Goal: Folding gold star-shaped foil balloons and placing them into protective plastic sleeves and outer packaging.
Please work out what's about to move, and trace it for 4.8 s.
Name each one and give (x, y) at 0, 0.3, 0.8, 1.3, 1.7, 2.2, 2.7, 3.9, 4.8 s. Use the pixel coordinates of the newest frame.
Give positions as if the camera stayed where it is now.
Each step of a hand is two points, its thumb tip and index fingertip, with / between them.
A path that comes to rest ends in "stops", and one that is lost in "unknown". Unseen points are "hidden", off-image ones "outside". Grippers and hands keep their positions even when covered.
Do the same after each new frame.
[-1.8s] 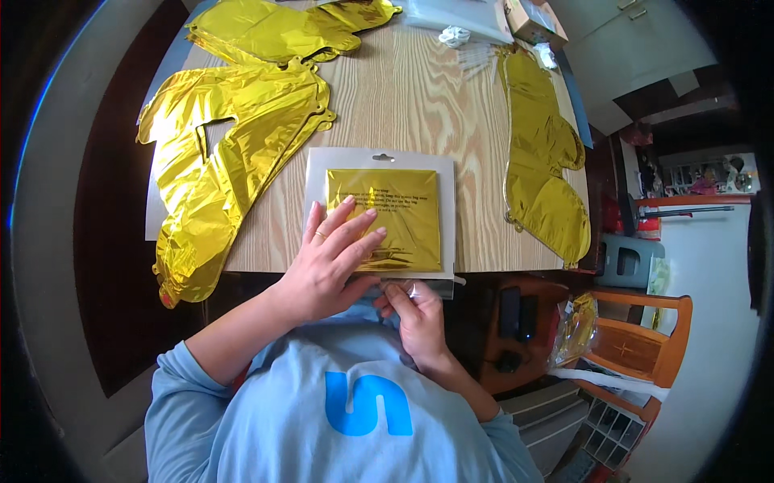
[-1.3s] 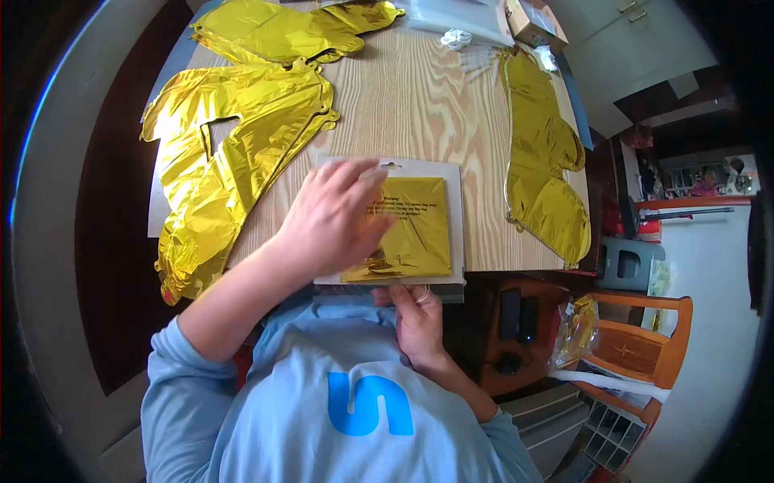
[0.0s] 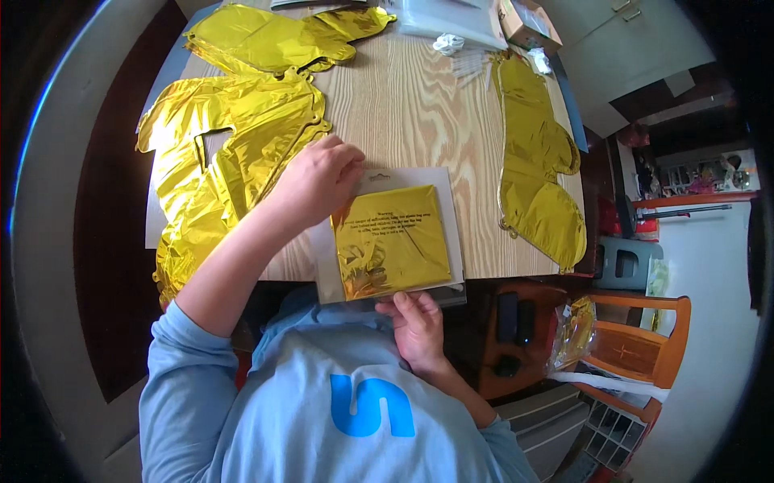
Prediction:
clear packet with folded gold balloon and card: (387, 237) (382, 230) (383, 220) (380, 218) (380, 215) (381, 213) (381, 213) (381, 212) (378, 205)
small clear plastic straw: hidden hidden hidden hidden hidden hidden (507, 79) (441, 241) (438, 227)
left hand: (359, 174)/(358, 159) (357, 297)/(364, 256) (342, 277)/(346, 233) (335, 276)/(343, 242) (360, 279)/(372, 255) (358, 278)/(367, 254) (356, 279)/(362, 260) (355, 271)/(358, 261) (380, 281)/(405, 266)
right hand: (400, 294)/(393, 288) (397, 287)/(385, 283) (441, 297)/(456, 307) (418, 284)/(430, 263) (425, 275)/(433, 258) (481, 149)/(483, 150) (505, 97)/(510, 103) (436, 279)/(442, 257) (447, 282)/(450, 275)

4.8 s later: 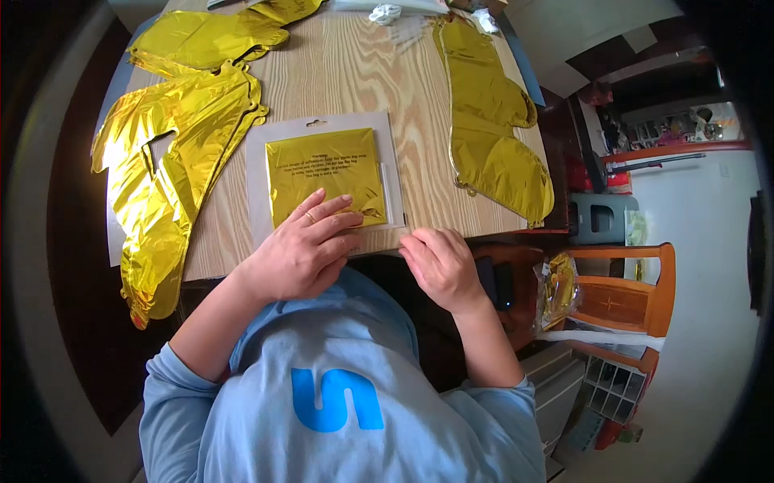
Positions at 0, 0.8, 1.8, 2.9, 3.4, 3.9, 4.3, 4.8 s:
thin adhesive backing strip: hidden (376, 267) (366, 240) hidden (183, 328) hidden hidden hidden
left hand: (336, 259)/(359, 239) (349, 271)/(358, 242) (363, 271)/(373, 253) (191, 329)/(186, 334) (215, 344)/(206, 339) (271, 271)/(277, 249) (270, 266)/(267, 262) (276, 260)/(290, 221)
right hand: (407, 250)/(408, 241) (383, 285)/(395, 279) (372, 279)/(381, 269) (382, 276)/(384, 259) (399, 280)/(400, 254) (390, 251)/(383, 234) (387, 244)/(391, 238) (385, 229)/(408, 211)

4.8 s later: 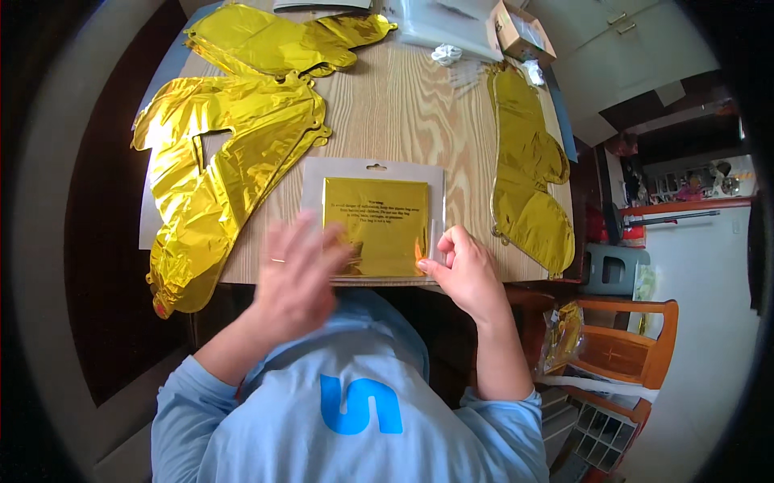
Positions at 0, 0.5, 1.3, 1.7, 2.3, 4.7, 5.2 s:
clear packet with folded gold balloon and card: (374, 222) (362, 236) (621, 260) hidden hidden hidden hidden
left hand: (320, 279)/(343, 246) (304, 293)/(320, 270) (343, 285)/(361, 274) (338, 301)/(351, 278) (366, 299)/(370, 277) (158, 293)/(160, 285) (158, 282)/(158, 281)
right hand: (422, 264)/(446, 251) (448, 277)/(469, 277) (634, 284)/(631, 284) (543, 200)/(539, 201) (629, 168)/(622, 157) unknown

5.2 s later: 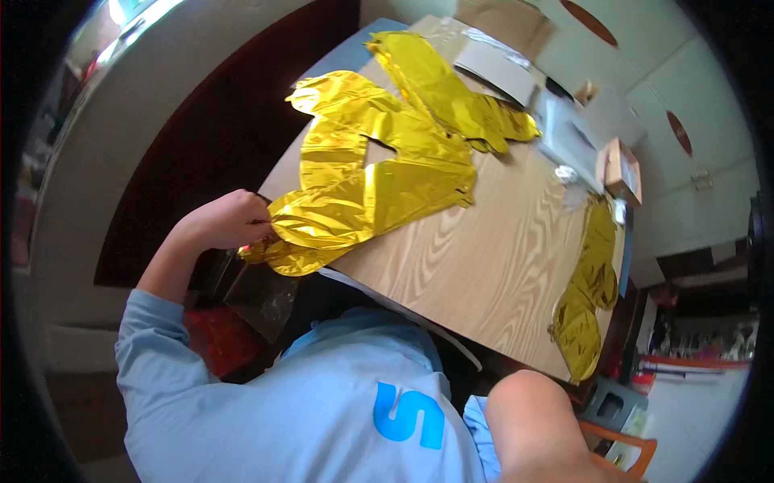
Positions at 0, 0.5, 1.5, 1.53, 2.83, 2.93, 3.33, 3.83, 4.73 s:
gold foil letter A balloon: (382, 176) (388, 175) (390, 171) (390, 171) (392, 157) (389, 146) (346, 99) (208, 73) (500, 243)
left hand: (270, 228)/(266, 227) (263, 234)/(263, 229) (282, 208)/(293, 204) (282, 208)/(294, 204) (380, 138)/(378, 125) (383, 121)/(379, 113) (327, 74)/(328, 75) (160, 71)/(159, 74) (459, 231)/(478, 200)
right hand: (622, 410)/(601, 445) (544, 465)/outside (296, 251)/(292, 223) (300, 252)/(297, 225) (399, 200)/(430, 176) (410, 195)/(443, 169) (417, 184)/(445, 171) (416, 182)/(443, 162) (539, 280)/(557, 258)

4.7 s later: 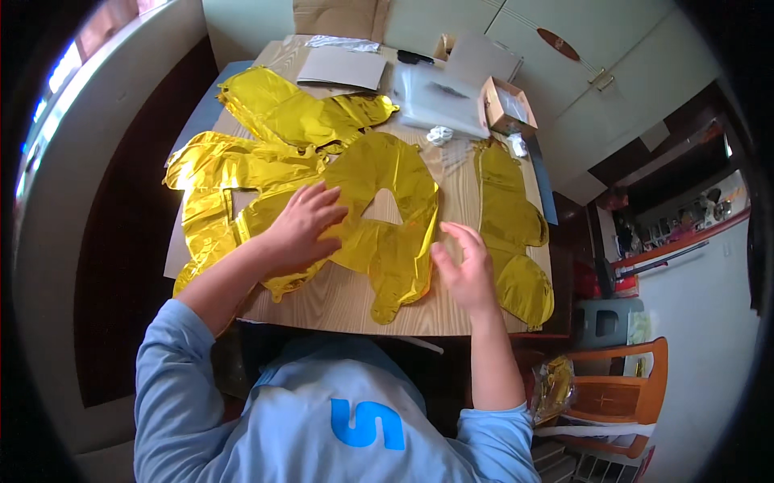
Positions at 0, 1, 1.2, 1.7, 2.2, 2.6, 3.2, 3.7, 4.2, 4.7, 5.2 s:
gold foil letter A balloon: (377, 232) (369, 243) (373, 244) (288, 227) stops
gold foil lobed letter balloon: (510, 235) (510, 235) (510, 235) (510, 235) (500, 223) (502, 220) (567, 237) (652, 323) (399, 244) (381, 252) (377, 244)
left hand: (338, 238)/(344, 200) (342, 268)/(353, 225) (331, 267)/(343, 225) (401, 272)/(413, 234) (437, 228)/(448, 206) (472, 210)/(480, 193) (488, 224)/(489, 173) (492, 218)/(489, 174) (338, 204)/(337, 189) (323, 254)/(331, 229) (347, 152)/(356, 141)
right hand: (428, 251)/(444, 220) (414, 311)/(423, 308) (466, 307)/(465, 308) (495, 192)/(510, 194) (487, 190)/(498, 199) (493, 189)/(498, 196) (597, 232)/(590, 223) (646, 312)/(640, 298) (395, 163)/(401, 175) (381, 200)/(389, 175) (380, 199)/(393, 179)

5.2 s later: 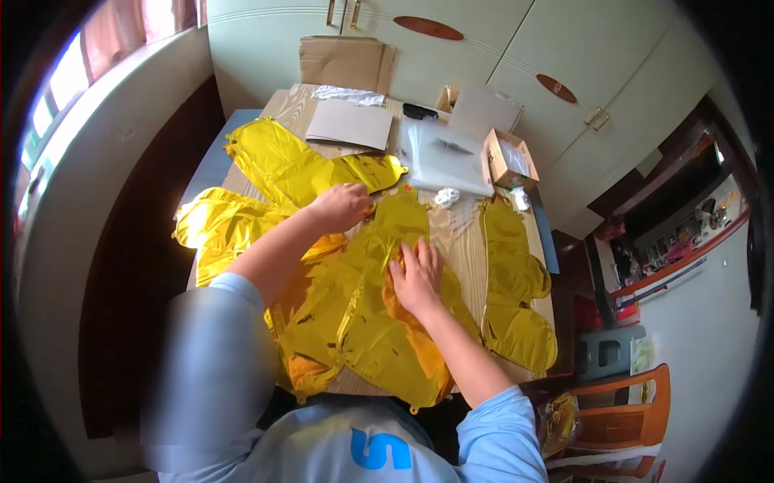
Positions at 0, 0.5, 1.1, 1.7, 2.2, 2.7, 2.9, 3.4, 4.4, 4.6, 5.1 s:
gold foil letter Y balloon: (308, 173) (310, 171) (313, 172) (313, 168) (320, 168) (334, 162) (295, 124) (200, 96) (443, 183) (478, 225) (403, 321)
left hand: (360, 216)/(368, 205) (361, 202)/(360, 197) (357, 213)/(367, 208) (355, 197)/(348, 195) (344, 169)/(337, 172) (330, 139)/(327, 139) (285, 100)/(286, 103) (143, 59)/(146, 71) (364, 252)/(374, 211) (349, 357)/(365, 322) (355, 394)/(358, 369)
right hand: (392, 264)/(405, 243) (385, 223)/(389, 210) (379, 209)/(375, 202) (374, 212)/(371, 206) (375, 217)/(376, 214) (348, 200)/(360, 181) (347, 206)/(363, 184) (337, 210)/(341, 188) (488, 139)/(492, 134) (556, 169)/(558, 154) (415, 395)/(410, 387)

